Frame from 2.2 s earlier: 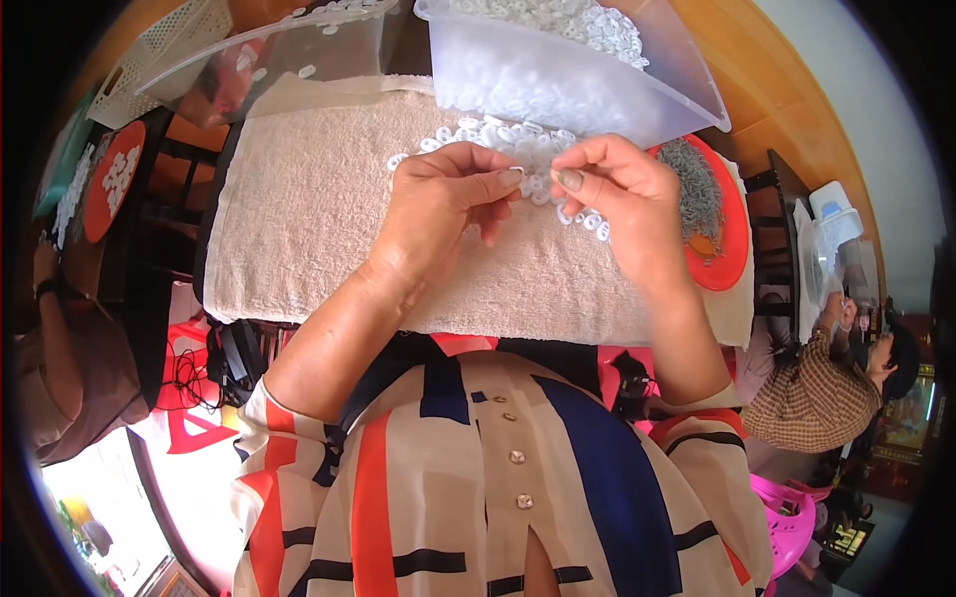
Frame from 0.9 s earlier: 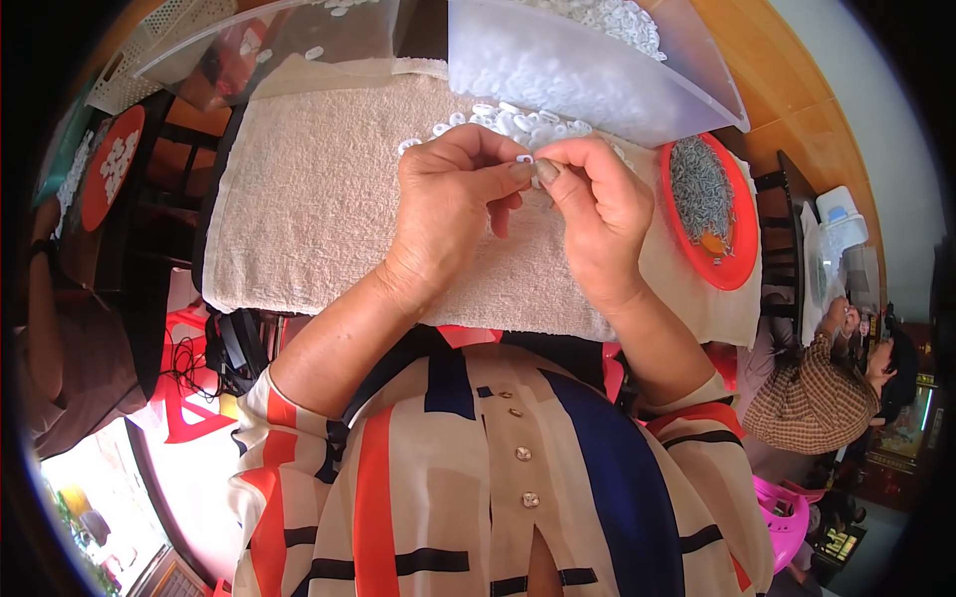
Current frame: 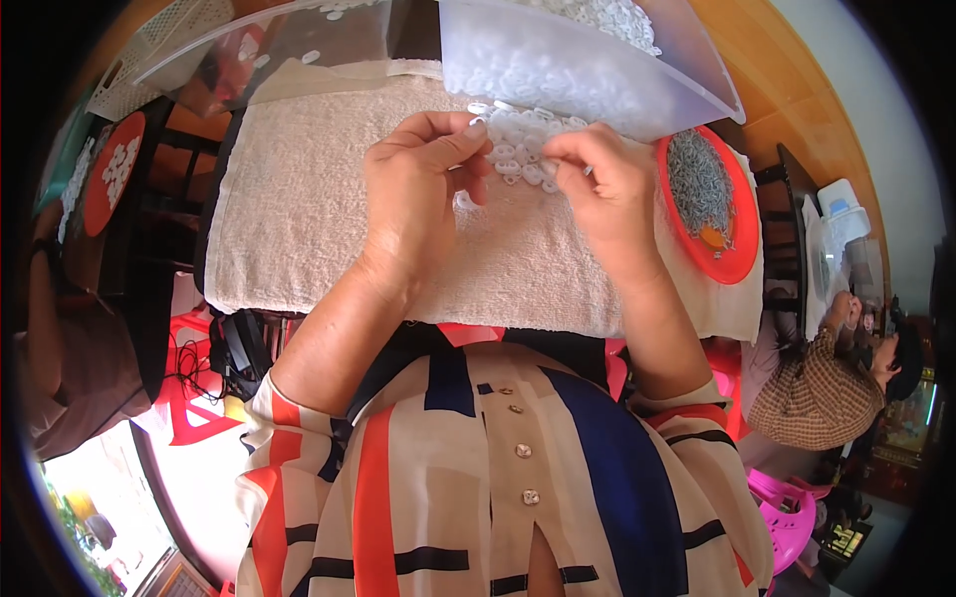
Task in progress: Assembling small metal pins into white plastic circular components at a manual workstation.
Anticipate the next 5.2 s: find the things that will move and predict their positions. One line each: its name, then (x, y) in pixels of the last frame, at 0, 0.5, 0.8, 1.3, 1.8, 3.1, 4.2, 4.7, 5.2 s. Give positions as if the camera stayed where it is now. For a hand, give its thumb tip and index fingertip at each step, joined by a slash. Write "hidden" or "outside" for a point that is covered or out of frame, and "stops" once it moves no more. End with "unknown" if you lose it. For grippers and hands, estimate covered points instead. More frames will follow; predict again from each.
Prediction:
white plastic oval piece: (478, 124) (483, 129) (503, 145) (496, 130) (458, 109) (475, 118) (496, 129) (490, 132) (481, 140)
small metal pin: (548, 161) hidden hidden hidden (433, 193) hidden (510, 120) (502, 124) (492, 136)
left hand: (475, 128)/(480, 131) (478, 131)/(480, 133) (502, 147)/(500, 150) (486, 132)/(493, 133) (442, 109)/(462, 114) (454, 114)/(469, 123) (491, 130)/(493, 131) (484, 131)/(487, 133) (485, 138)/(481, 144)
right hand: (554, 162)/(554, 150) (567, 198)/(553, 195) (562, 199)/(551, 192) (520, 193)/(516, 184) (461, 190)/(452, 181) (460, 209)/(455, 199) (522, 118)/(514, 114) (511, 126)/(506, 123) (502, 137)/(497, 136)

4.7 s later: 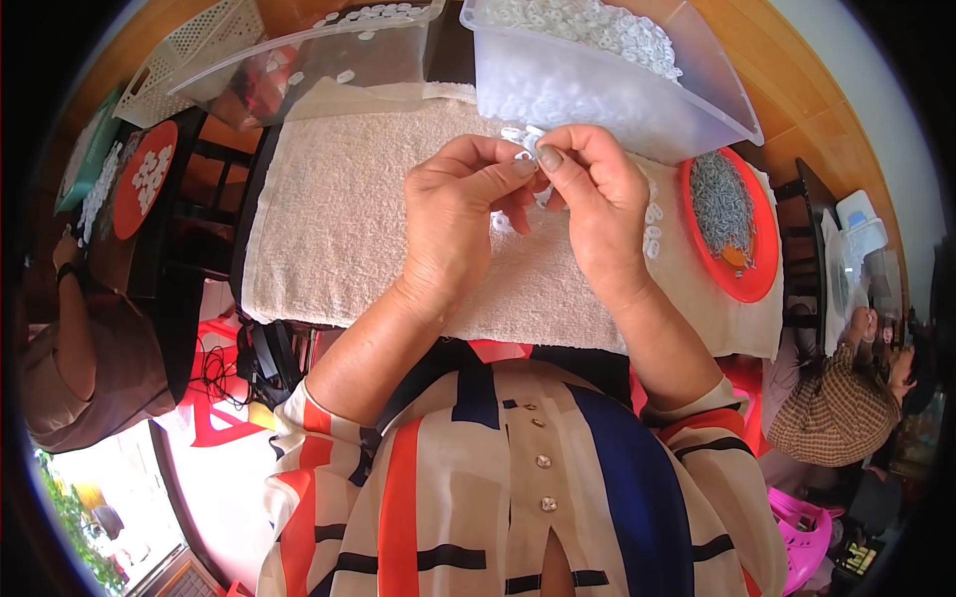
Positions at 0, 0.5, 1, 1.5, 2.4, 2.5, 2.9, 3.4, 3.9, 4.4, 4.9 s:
white plastic oval piece: (524, 158) (516, 166) (515, 158) (518, 158) (397, 122) (402, 128) (411, 129) (420, 131) (522, 171) (562, 149) (558, 154)
white plastic oval piece: hidden hidden hidden hidden (505, 220) (505, 220) (469, 199) (508, 180) (557, 159) (588, 151) (576, 157)
left hand: (519, 157)/(522, 159) (520, 163)/(516, 169) (519, 157)/(516, 163) (517, 156)/(517, 159) (397, 124)/(402, 126) (398, 128)/(401, 130) (411, 132)/(410, 133) (422, 134)/(422, 135) (521, 172)/(518, 175) (560, 151)/(553, 150) (558, 157)/(551, 156)
right hand: (544, 153)/(540, 149) (536, 163)/(530, 161) (544, 151)/(534, 149) (539, 148)/(530, 148) (535, 171)/(528, 161) (528, 186)/(522, 177) (493, 184)/(480, 187) (497, 193)/(481, 190) (568, 154)/(549, 142) (596, 147)/(577, 132) (584, 151)/(567, 137)

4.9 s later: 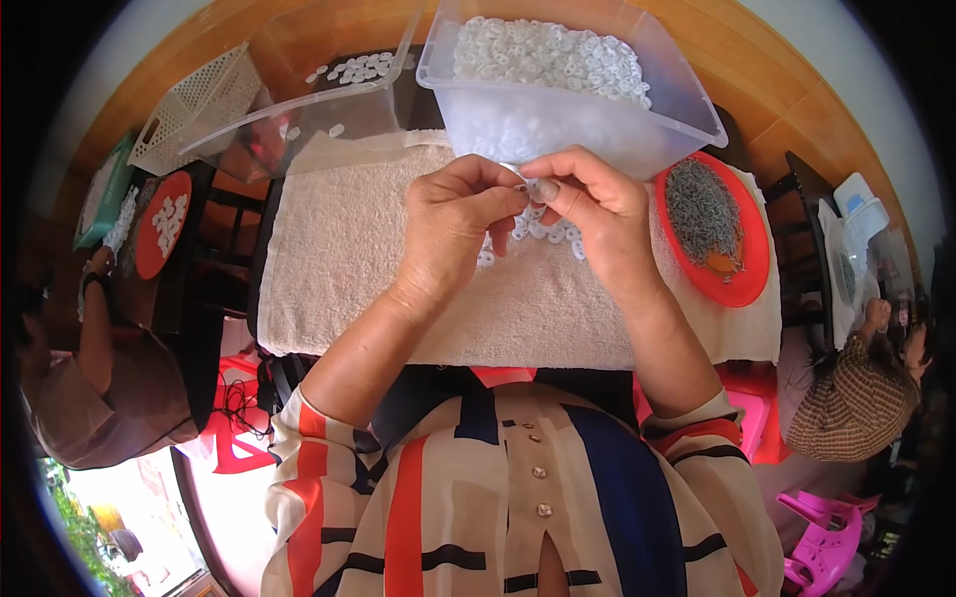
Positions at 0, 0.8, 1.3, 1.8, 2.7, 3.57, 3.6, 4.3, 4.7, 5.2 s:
small metal pin: hidden hidden hidden hidden hidden hidden hidden hidden (506, 218) (550, 170)
left hand: (521, 191)/(515, 191) (537, 198)/(548, 172) (533, 201)/(542, 186) (530, 197)/(535, 182) (478, 220)/(478, 216) (450, 232)/(454, 223) (450, 238)/(455, 228) (457, 239)/(461, 230) (465, 231)/(469, 222) (521, 180)/(524, 182)
right hand: (543, 182)/(527, 171) (553, 174)/(541, 198) (546, 181)/(535, 204) (543, 178)/(532, 205) (618, 142)/(595, 170) (509, 248)/(501, 248) (508, 247)/(501, 248) (509, 249)/(502, 246) (525, 218)/(520, 213) (559, 172)/(553, 171)

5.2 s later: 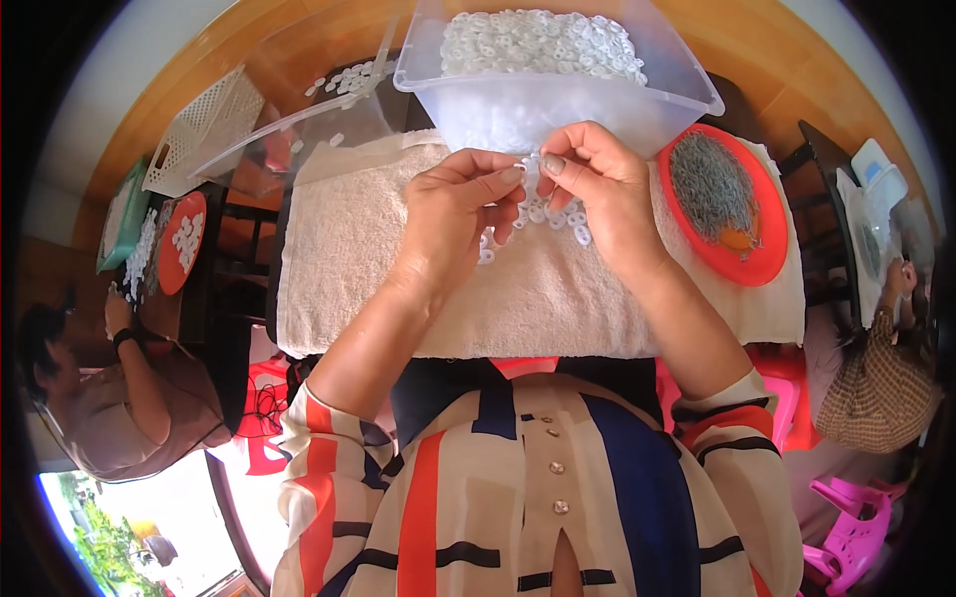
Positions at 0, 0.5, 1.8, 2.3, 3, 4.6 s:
white plastic oval piece: (520, 166) (520, 174) (520, 189) stops
small metal pin: (539, 157) (529, 174) hidden hidden (520, 188) (526, 184)
left hand: (512, 170)/(516, 171) (513, 177)/(520, 174) (506, 186)/(513, 181) (512, 192)/(512, 175) stops
right hand: (548, 158)/(543, 158) (538, 176)/(531, 170) (536, 186)/(520, 169) (537, 188)/(524, 173) (535, 190)/(524, 179) (540, 184)/(530, 172)

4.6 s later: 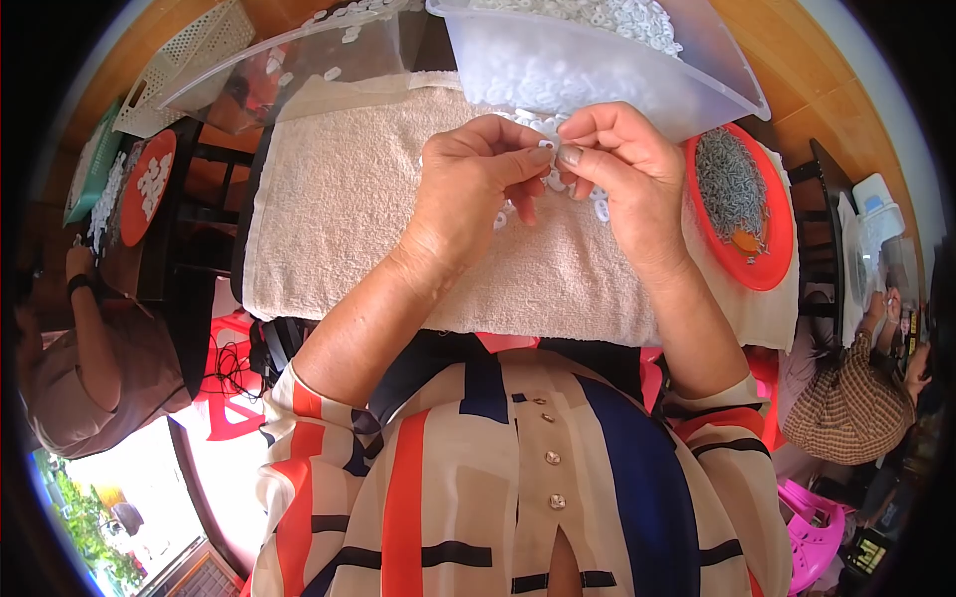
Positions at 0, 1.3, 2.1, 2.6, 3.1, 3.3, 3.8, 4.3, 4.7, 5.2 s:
white plastic oval piece: (547, 146) (540, 146) (538, 151) (527, 137) (536, 141) (538, 146) (534, 141) (533, 148) (526, 139) (398, 134)
small metal pin: (557, 146) (549, 146) (545, 153) (552, 136) (550, 142) (551, 145) (546, 139) (544, 147) (534, 144) hidden
left hand: (541, 149)/(544, 150) (536, 147)/(537, 152) (543, 151)/(539, 157) (524, 138)/(527, 144) (533, 143)/(539, 154) (537, 146)/(541, 156) (532, 145)/(530, 150) (538, 149)/(534, 159) (526, 141)/(525, 148) (394, 136)/(400, 143)
right hand: (573, 148)/(564, 133) (564, 152)/(554, 136) (566, 156)/(557, 142) (563, 141)/(564, 126) (560, 146)/(560, 151) (563, 147)/(562, 153) (559, 149)/(561, 143) (565, 156)/(560, 153) (547, 151)/(545, 152) (521, 194)/(509, 191)

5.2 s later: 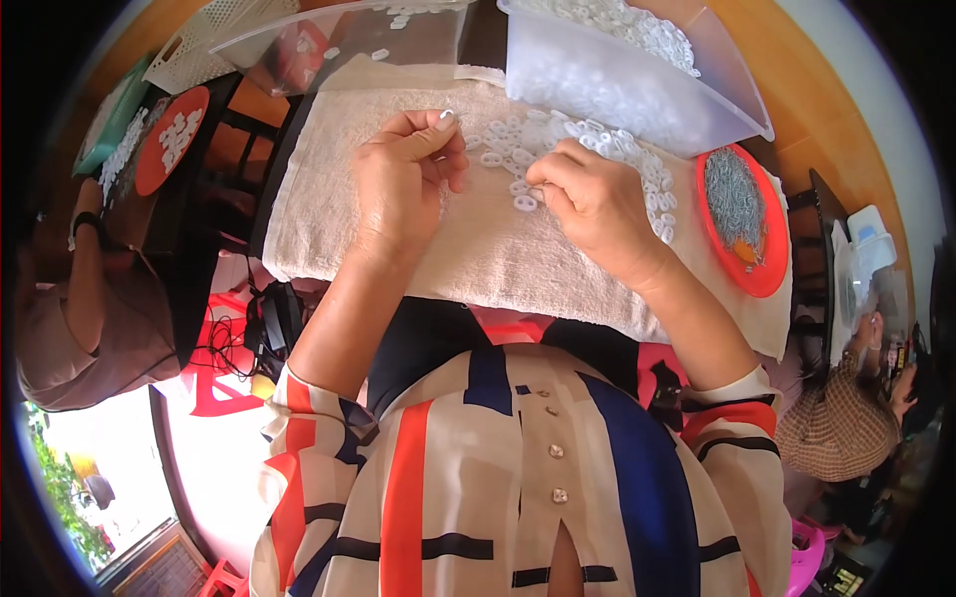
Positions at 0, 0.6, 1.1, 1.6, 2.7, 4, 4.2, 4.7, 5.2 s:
white plastic oval piece: (447, 115) (447, 118) (448, 121) (494, 131) (571, 115) (584, 128) (587, 134) (602, 148) (596, 141)
white plastic oval piece: (524, 203) (530, 206) (535, 208) (548, 165) (603, 121) (598, 123) (599, 129) (610, 143) (601, 137)
left hand: (443, 115)/(446, 124) (446, 122)/(446, 126) (448, 125)/(448, 129) (486, 133)/(491, 138) (568, 119)/(565, 125) (581, 131)/(576, 138) (584, 133)/(583, 140) (608, 147)/(611, 135) (604, 146)/(606, 133)
right hand: (551, 185)/(541, 181) (555, 212)/(539, 208) (558, 206)/(554, 199) (554, 170)/(555, 172) (612, 123)/(599, 132) (612, 129)/(598, 138) (614, 132)/(598, 141) (624, 140)/(604, 154) (616, 139)/(601, 156)

